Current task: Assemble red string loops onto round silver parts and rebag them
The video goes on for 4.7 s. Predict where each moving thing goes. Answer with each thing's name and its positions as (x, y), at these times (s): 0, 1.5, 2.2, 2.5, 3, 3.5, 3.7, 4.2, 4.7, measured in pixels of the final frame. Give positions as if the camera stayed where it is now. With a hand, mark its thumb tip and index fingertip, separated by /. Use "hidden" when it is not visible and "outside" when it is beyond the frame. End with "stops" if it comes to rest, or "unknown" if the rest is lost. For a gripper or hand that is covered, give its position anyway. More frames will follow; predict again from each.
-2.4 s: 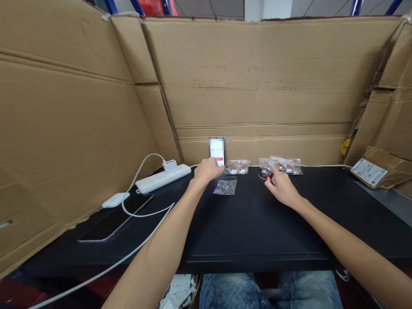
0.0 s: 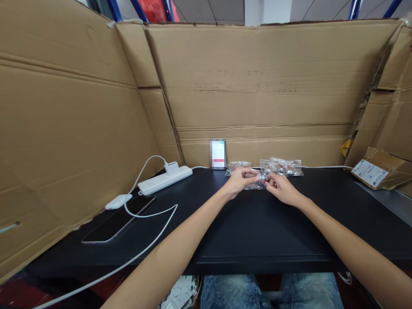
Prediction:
left hand: (261, 179)/(260, 174) (269, 183)/(266, 178) (272, 185)/(269, 182) (268, 180)/(265, 177) (269, 180)/(265, 178) (263, 173)/(257, 174) (263, 175)/(259, 173) (263, 172)/(263, 174) (260, 169)/(259, 166)
right hand: (265, 184)/(271, 187) (267, 187)/(276, 189) (265, 190)/(269, 192) (265, 181)/(269, 188) (264, 182)/(265, 187) (267, 173)/(274, 167) (268, 175)/(269, 177) (270, 172)/(267, 169) (274, 169)/(267, 171)

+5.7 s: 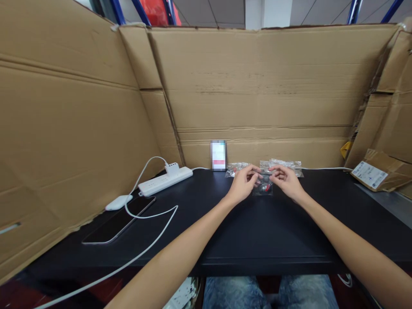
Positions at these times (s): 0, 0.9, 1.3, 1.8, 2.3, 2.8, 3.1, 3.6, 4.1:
clear plastic zip bag: (263, 184) (264, 184) (264, 189) (266, 191) (262, 189) (266, 178) (253, 170) (236, 168) (235, 170)
round silver part with red string: (265, 187) (264, 187) (265, 190) (266, 191) (263, 190) (266, 179) (253, 176) (235, 172) hidden
left hand: (260, 174)/(261, 172) (259, 180)/(260, 178) (265, 183)/(265, 183) (263, 182)/(260, 189) (258, 182)/(255, 188) (263, 186)/(262, 185) (250, 175)/(247, 178) (235, 170)/(235, 171) (237, 170)/(232, 170)
right hand: (269, 177)/(270, 171) (267, 180)/(270, 175) (265, 184)/(266, 183) (267, 182)/(267, 183) (268, 181)/(269, 182) (274, 172)/(274, 173) (272, 174)/(273, 175) (268, 180)/(271, 183) (270, 181)/(271, 184)

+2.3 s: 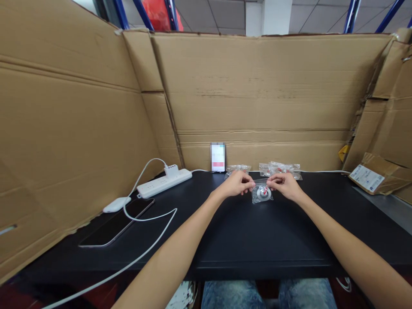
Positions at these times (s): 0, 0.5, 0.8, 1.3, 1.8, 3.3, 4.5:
clear plastic zip bag: (261, 191) (264, 181) (252, 173) (236, 171) stops
round silver part with red string: (262, 192) (265, 182) (252, 178) (234, 175) hidden hidden hidden
left hand: (257, 185)/(254, 191) (262, 189)/(261, 188) (249, 177)/(246, 181) (234, 172)/(234, 173) (236, 172)/(232, 172) (264, 181)/(261, 186) (267, 180)/(264, 174)
right hand: (267, 183)/(267, 184) (273, 175)/(273, 175) (271, 177)/(272, 178) (267, 183)/(269, 186) (269, 184)/(270, 187) (269, 188)/(266, 179) (278, 177)/(278, 179)

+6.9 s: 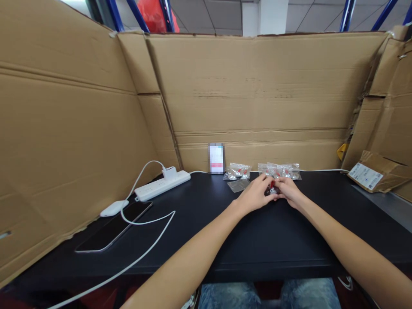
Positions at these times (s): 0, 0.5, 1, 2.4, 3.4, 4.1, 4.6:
shiny round silver cap: (272, 189) (268, 180) (257, 178) (259, 185) (262, 195) hidden hidden
flat round silver disc: hidden (273, 184) (273, 194) hidden (274, 195) stops
red string loop: hidden hidden hidden (262, 186) (269, 202) stops
left hand: (277, 194)/(277, 185) (269, 182)/(271, 175) (259, 178)/(258, 178) (258, 186)/(262, 185) (263, 192)/(264, 190) (273, 198)/(275, 197) (273, 196)/(274, 195)
right hand: (271, 181)/(274, 184) (272, 175)/(274, 182) (271, 186)/(274, 190) (266, 184)/(269, 192) (278, 193)/(277, 193) (275, 193)/(276, 194) (273, 190)/(274, 192)

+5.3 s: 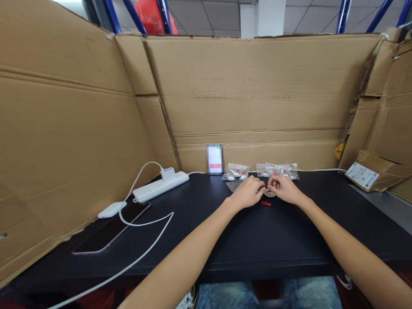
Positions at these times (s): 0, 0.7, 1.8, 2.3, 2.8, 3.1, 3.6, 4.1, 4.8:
red string loop: hidden (273, 194) (268, 185) (265, 186) (265, 187) (269, 187) (266, 188) stops
left hand: (265, 189)/(266, 191) (257, 193)/(258, 193) (258, 182)/(258, 181) (263, 184)/(263, 183) (263, 182)/(265, 186) (265, 188)/(265, 186) (266, 189)/(267, 187) (264, 188)/(267, 186) (262, 184)/(267, 184)
right hand: (269, 187)/(270, 189) (270, 196)/(267, 199) (266, 185)/(266, 184) (266, 186)/(265, 189) (267, 186)/(265, 190) (266, 187)/(265, 191) (267, 188)/(266, 193) (265, 187)/(264, 189) (263, 184)/(264, 187)

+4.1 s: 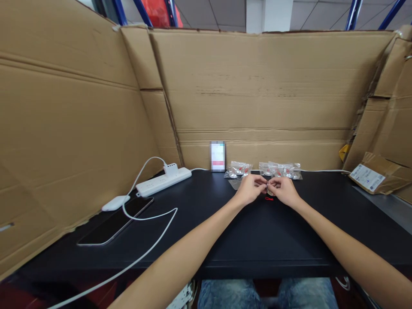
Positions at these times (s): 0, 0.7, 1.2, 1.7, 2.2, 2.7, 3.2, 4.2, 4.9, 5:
shiny round silver cap: (265, 187) (264, 186) (260, 184) (259, 184) (259, 186) (261, 185) (258, 183) (253, 189) (262, 193) (263, 193)
left hand: (266, 186)/(269, 185) (264, 183)/(269, 183) (262, 186)/(262, 180) (261, 188)/(261, 182) (260, 187)/(260, 184) (262, 187)/(262, 187) (262, 177)/(260, 185) (254, 190)/(258, 187) (262, 188)/(265, 187) (261, 188)/(265, 186)
right hand: (267, 186)/(267, 188) (265, 183)/(267, 186) (264, 185)/(262, 183) (261, 192)/(258, 180) (265, 192)/(261, 180) (264, 190)/(261, 178) (263, 189)/(262, 177) (270, 184)/(268, 186) (273, 187)/(272, 188) (272, 190)/(272, 191)

